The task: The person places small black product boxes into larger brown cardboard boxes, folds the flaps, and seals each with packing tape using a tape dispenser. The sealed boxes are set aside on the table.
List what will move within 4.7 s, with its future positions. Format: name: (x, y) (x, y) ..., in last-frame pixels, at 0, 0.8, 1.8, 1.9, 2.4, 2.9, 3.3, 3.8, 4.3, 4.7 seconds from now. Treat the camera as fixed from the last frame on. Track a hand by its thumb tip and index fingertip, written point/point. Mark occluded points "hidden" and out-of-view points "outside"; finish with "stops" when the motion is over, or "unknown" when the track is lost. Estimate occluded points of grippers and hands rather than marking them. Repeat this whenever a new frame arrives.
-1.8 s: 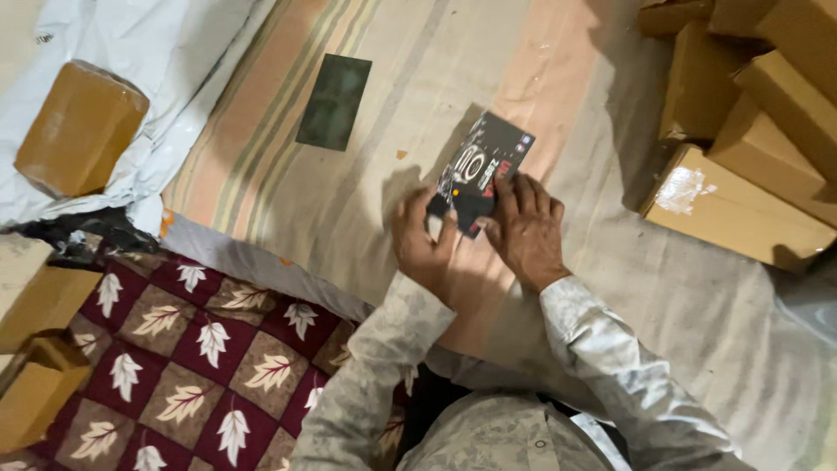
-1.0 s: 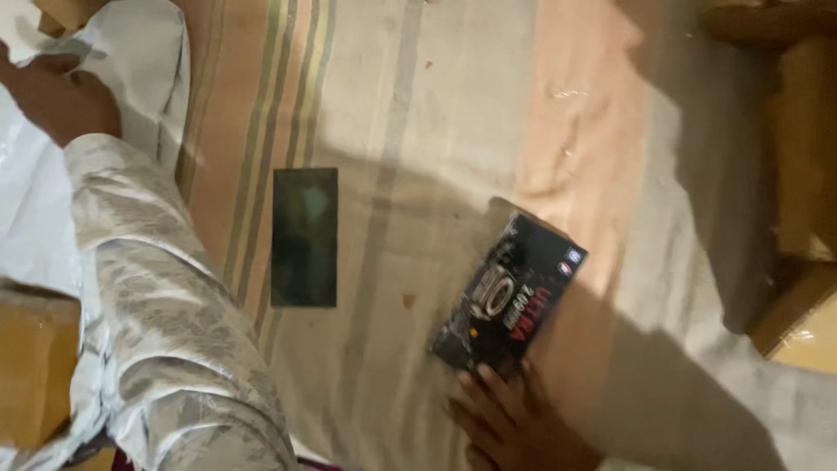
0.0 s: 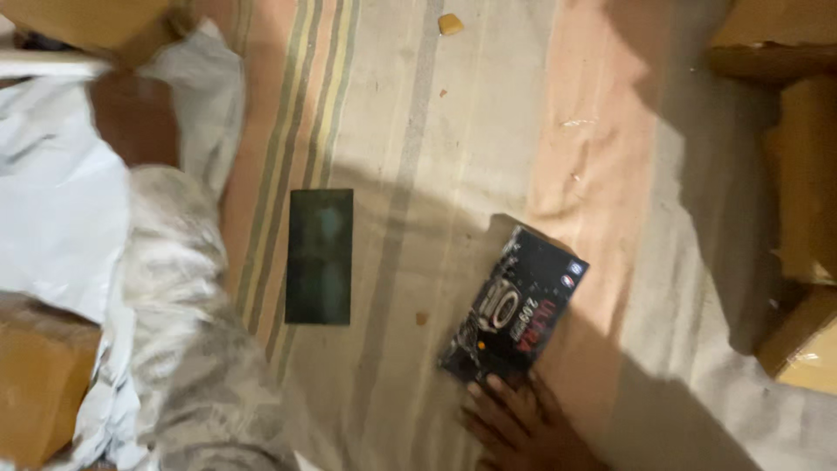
brown cardboard box with end flaps: (98, 24) (363, 243) (692, 394) (683, 380) (704, 354) (704, 354) (697, 390) outside outside outside
dark green rectangular card: (319, 256) (319, 256) (319, 256) (319, 256) (324, 197) (226, 301) (194, 454) stops
white plastic bag: (85, 196) hidden outside outside stops
white foam piece: (50, 63) (262, 249) stops
left hand: (151, 79)/(121, 62) (336, 350)/(295, 318) (249, 299)/(194, 294) (245, 348)/(183, 342) (359, 220)/(297, 194) (252, 290)/(212, 276) (607, 391)/(574, 327) outside outside outside
right hand: (478, 449)/(464, 409) (451, 316)/(473, 256) (750, 424)/(740, 375) (738, 433)/(728, 384) outside outside (703, 459)/(799, 419) outside outside outside

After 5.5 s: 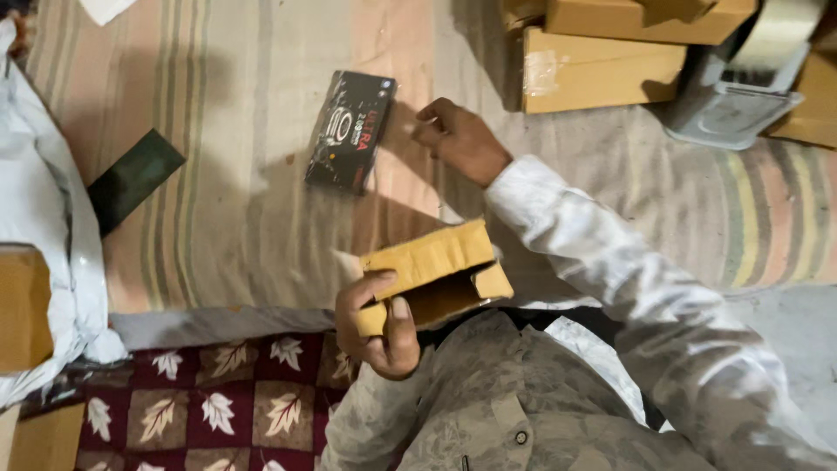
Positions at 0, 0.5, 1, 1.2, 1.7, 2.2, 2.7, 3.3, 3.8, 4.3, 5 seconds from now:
black smartwatch box: (351, 131) (348, 136) (496, 50) (705, 52) (693, 137) (670, 137) (589, 144) (500, 152) (535, 188) (529, 194) hidden
brown cardboard box with end flaps: (429, 277) (398, 279) (418, 216) (483, 192) (493, 185) (509, 189) (466, 197) (503, 181) (524, 198) stops
left hand: (396, 294)/(380, 271) (376, 307)/(356, 284) (393, 240)/(374, 211) (470, 200)/(449, 168) (507, 179)/(494, 151) (487, 184)/(477, 155) (425, 196)/(377, 145) (438, 134)/(418, 125) (477, 169)/(466, 166) (475, 173)/(464, 139) (479, 166)/(484, 147)
right hand: (412, 129)/(420, 118) (352, 146)/(394, 70) (571, 58)/(575, 32) (826, 62)/(830, 30) (810, 150)/(836, 120) (765, 132)/(811, 77) (506, 213)/(542, 150) (526, 183)/(561, 145) (551, 200)/(578, 174) (576, 171)/(581, 174) (572, 167)/(589, 169)

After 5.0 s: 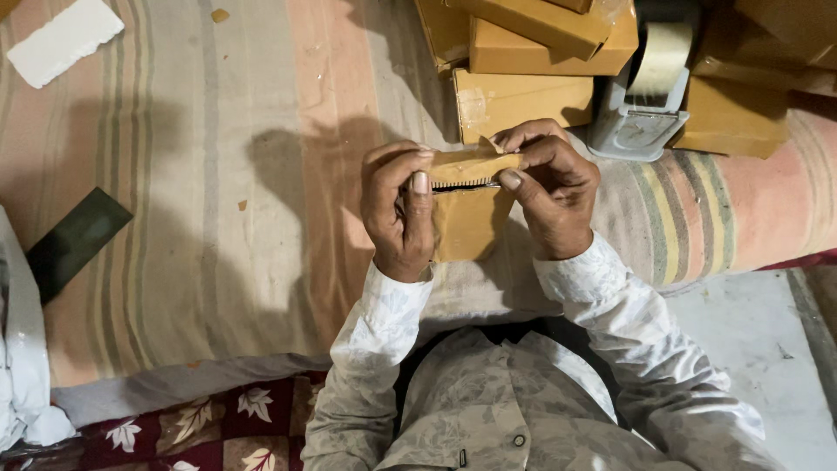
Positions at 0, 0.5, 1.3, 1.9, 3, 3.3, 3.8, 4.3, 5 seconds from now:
brown cardboard box with end flaps: (464, 203) (464, 202) (454, 212) (452, 218) (482, 177) (527, 194) (539, 177) (543, 179) (547, 187)
strip of clear tape: hidden hidden hidden hidden hidden hidden (660, 83) (654, 114) (657, 126)
left hand: (421, 177)/(424, 162) (430, 193)/(438, 179) (417, 191)/(419, 156) (414, 177)/(423, 154) (536, 193)/(467, 127) (575, 223)/(578, 154) (590, 194)/(579, 141) (617, 199)/(617, 138) (610, 211)/(612, 145)
right hand: (503, 174)/(517, 175) (486, 194)/(482, 168) (467, 177)/(450, 173) (473, 193)/(454, 184) (549, 213)/(531, 149) (697, 146)/(685, 127) (664, 68)/(707, 49) (673, 117)/(696, 112) (660, 134)/(653, 147)

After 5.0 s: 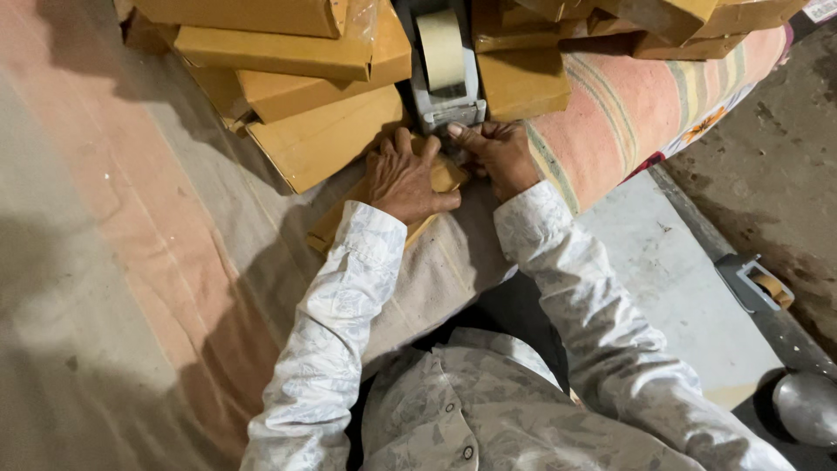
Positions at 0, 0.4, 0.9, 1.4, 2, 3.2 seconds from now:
brown cardboard box with end flaps: (392, 203) (312, 211) (201, 251) (197, 264) (180, 264) (276, 267)
strip of clear tape: (451, 120) (435, 166) (244, 266) (217, 268) (181, 266) hidden
left hand: (453, 204)/(431, 144) (360, 208)/(291, 159) (219, 265)/(176, 282) (221, 276)/(156, 295) (165, 283)/(137, 284) (201, 273)/(202, 267)
right hand: (457, 127)/(457, 139) (442, 161)/(451, 175) (255, 261)/(241, 150) (220, 266)/(217, 157) (183, 299)/(184, 208) (289, 218)/(300, 195)

